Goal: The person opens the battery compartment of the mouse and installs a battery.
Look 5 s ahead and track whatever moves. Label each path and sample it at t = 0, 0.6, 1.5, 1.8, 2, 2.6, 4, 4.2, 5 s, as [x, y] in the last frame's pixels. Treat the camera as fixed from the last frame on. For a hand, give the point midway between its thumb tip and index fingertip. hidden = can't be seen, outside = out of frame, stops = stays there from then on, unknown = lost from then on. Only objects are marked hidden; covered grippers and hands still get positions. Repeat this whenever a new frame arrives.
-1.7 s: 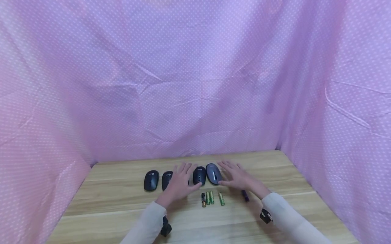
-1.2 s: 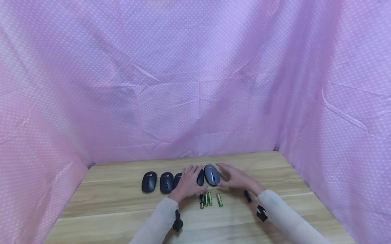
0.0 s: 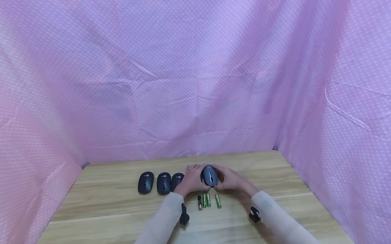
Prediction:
gray and black wireless mouse: [210, 176] [209, 170] [192, 161] [188, 158] [188, 158] [185, 156] [183, 156] [182, 156] [181, 154]
left hand: [208, 177] [207, 173] [189, 163] [184, 159] [183, 156] [180, 152] [177, 152] stops
right hand: [211, 178] [211, 173] [194, 163] [191, 158] [191, 156] [188, 153] [182, 163] [181, 163] [185, 160]

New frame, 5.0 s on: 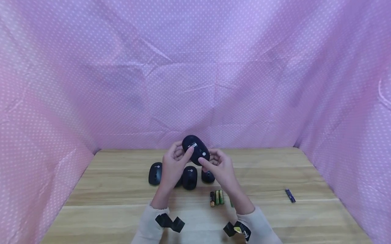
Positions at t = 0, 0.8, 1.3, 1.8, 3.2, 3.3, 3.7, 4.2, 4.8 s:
gray and black wireless mouse: [196, 150] [195, 148] [198, 148] [194, 146] [186, 153] [187, 154] [188, 155] [193, 158] [193, 158]
black battery cover: [202, 161] [200, 158] [203, 159] [202, 157] [236, 163] [238, 164] [240, 174] [240, 177] [238, 178]
left hand: [189, 146] [188, 143] [191, 143] [187, 142] [178, 147] [179, 148] [181, 148] [186, 152] [186, 152]
right hand: [200, 156] [197, 155] [197, 156] [197, 155] [239, 162] [240, 164] [242, 174] [242, 178] [244, 179]

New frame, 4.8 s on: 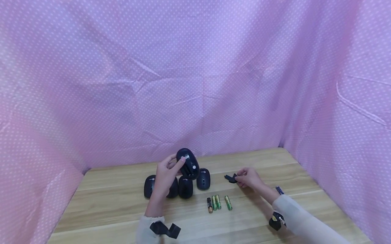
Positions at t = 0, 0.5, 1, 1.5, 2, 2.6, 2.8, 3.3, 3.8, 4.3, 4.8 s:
purple battery: [280, 191] [280, 191] [280, 191] [280, 191] [281, 191] [274, 188] [262, 182] [217, 163] [200, 165] [195, 171] [193, 172]
right hand: [236, 180] [236, 180] [246, 180] [271, 180] [281, 193] [276, 191] [262, 185] [216, 166] [198, 167] [192, 174] [192, 175]

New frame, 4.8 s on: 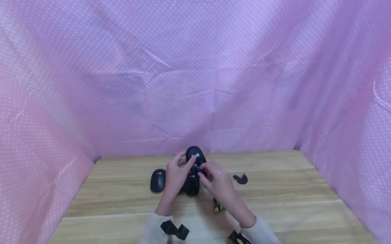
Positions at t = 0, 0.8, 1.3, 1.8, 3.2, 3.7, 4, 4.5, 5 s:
purple battery: [200, 170] [203, 165] [206, 168] [205, 167] [197, 164] [195, 163] stops
right hand: [198, 173] [201, 169] [198, 168] [200, 169] [196, 170] [198, 160] stops

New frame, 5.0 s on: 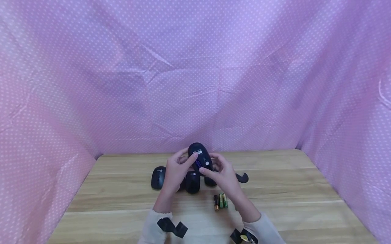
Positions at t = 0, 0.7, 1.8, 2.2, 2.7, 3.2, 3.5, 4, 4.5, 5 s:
black battery cover: [243, 178] [243, 178] [242, 179] [242, 179] [243, 180] [240, 183] [225, 176] [210, 175] stops
right hand: [201, 163] [203, 163] [242, 176] [243, 181] [244, 184] [242, 186] [227, 178] [210, 172] [208, 172] [210, 168]

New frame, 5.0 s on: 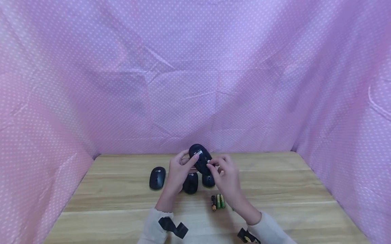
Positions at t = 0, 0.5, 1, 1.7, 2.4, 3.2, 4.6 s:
gray and black wireless mouse: [200, 159] [200, 159] [202, 160] [202, 160] [204, 162] [205, 161] [212, 169]
black battery cover: [207, 169] [207, 168] [208, 170] [208, 170] [209, 174] [209, 173] [215, 180]
left hand: [195, 154] [194, 154] [195, 155] [195, 155] [197, 155] [198, 155] [207, 161]
right hand: [207, 166] [202, 169] [201, 171] [202, 173] [208, 167] [208, 167] [216, 170]

